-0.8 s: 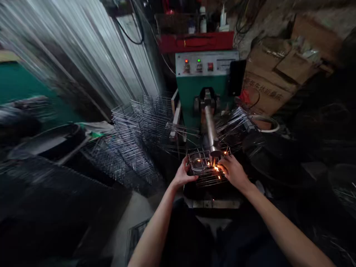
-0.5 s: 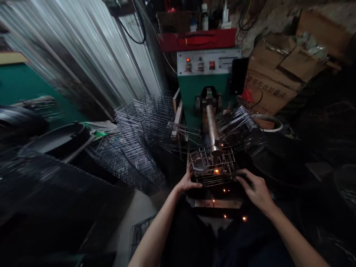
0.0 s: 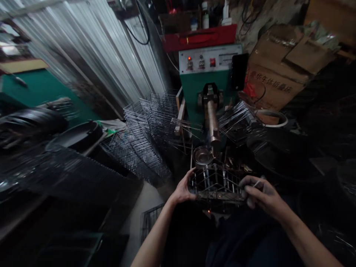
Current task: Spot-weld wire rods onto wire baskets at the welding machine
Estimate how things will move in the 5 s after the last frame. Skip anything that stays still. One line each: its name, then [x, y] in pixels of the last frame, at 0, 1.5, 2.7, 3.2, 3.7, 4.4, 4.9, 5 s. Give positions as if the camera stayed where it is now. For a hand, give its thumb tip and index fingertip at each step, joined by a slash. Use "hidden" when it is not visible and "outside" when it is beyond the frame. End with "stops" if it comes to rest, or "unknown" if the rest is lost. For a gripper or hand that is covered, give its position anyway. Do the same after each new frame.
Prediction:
small wire basket: [217, 185] [219, 170] [214, 160] [212, 158] [215, 159] [218, 180] [220, 175] [220, 170]
left hand: [198, 198]/[194, 168] [213, 176]/[205, 154] [208, 160]/[204, 138] [202, 169]/[189, 148] [201, 175]/[194, 155] [211, 189]/[206, 159] [213, 185]/[207, 156] [213, 181]/[207, 154]
right hand: [246, 187]/[240, 186] [223, 174]/[216, 172] [222, 156]/[221, 157] [237, 164]/[235, 164] [236, 178]/[241, 180] [220, 186]/[216, 184] [227, 183]/[217, 178] [226, 179]/[216, 174]

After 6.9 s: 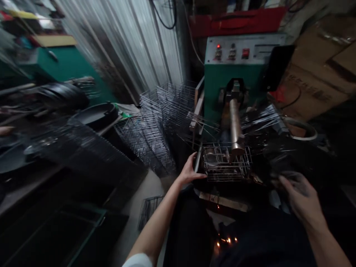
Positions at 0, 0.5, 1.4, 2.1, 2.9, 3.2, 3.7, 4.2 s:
small wire basket: [225, 163] [224, 170] [222, 185] [234, 188] [231, 177] [229, 175] [229, 171] [227, 165]
right hand: [279, 176]/[280, 173] [296, 208]/[281, 196] [257, 250]/[242, 242] [236, 198]/[228, 190] [239, 185]/[230, 179] [236, 174]/[233, 171] [237, 170]/[236, 170] [236, 163]/[234, 164]

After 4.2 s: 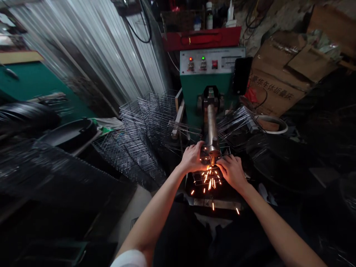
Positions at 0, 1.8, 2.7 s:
left hand: [209, 168]/[205, 143] [233, 183]/[212, 167] unknown

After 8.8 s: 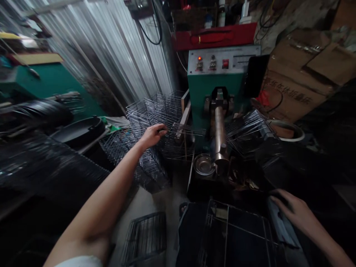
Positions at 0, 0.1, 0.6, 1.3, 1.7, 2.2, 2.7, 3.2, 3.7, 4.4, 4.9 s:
open wire basket frame: [236, 236] [236, 236] [236, 236] [236, 236] outside outside outside outside outside stops
left hand: [168, 131]/[168, 132] [168, 130]/[167, 131] [166, 139]/[164, 137] [166, 208]/[163, 204] outside/[213, 232] outside outside/[207, 243] [206, 256]/[203, 236] [211, 262]/[209, 237] [209, 258]/[205, 230] outside/[205, 237]
right hand: [273, 199]/[271, 194] [277, 198]/[274, 194] [284, 174]/[281, 173] [279, 138]/[279, 139] [284, 156]/[279, 154] outside/[333, 256] outside/[299, 266] outside/[299, 266] outside/[282, 255] outside/[280, 258] outside/[280, 264]

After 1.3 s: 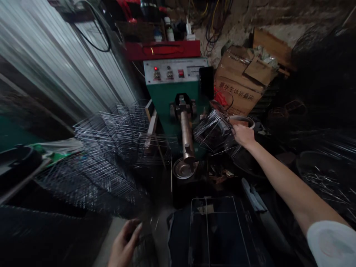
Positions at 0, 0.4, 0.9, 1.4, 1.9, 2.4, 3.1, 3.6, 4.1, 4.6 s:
open wire basket frame: [218, 230] [226, 248] [229, 246] [229, 259] [228, 260] [229, 255] [227, 255] [228, 257] [227, 259] [228, 261]
left hand: [144, 225]/[141, 223] outside/[195, 227] [208, 266]/outside [194, 262]/[191, 240] [189, 251]/[186, 235] [196, 254]/[192, 234] [194, 252]/[188, 229] [196, 261]/[189, 235] [195, 262]/[186, 233] outside/[189, 246]
right hand: [232, 130]/[234, 130] [236, 143]/[234, 143] [282, 227]/[266, 202] [265, 243]/[254, 220] [263, 247]/[253, 220] [257, 238]/[248, 219] [255, 240]/[247, 222] [257, 245]/[249, 227] [259, 250]/[248, 233] [269, 266]/[253, 235]

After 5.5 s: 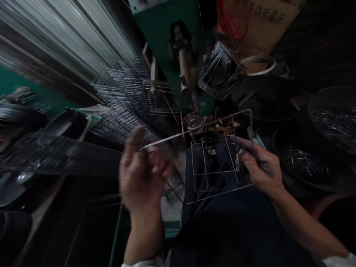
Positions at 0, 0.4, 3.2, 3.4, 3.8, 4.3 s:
open wire basket frame: [216, 165] [218, 157] [211, 154] [212, 157] [212, 163] [214, 161]
rectangular wire loop: [203, 157] [219, 158] [211, 154] [212, 157] [212, 163] [214, 161]

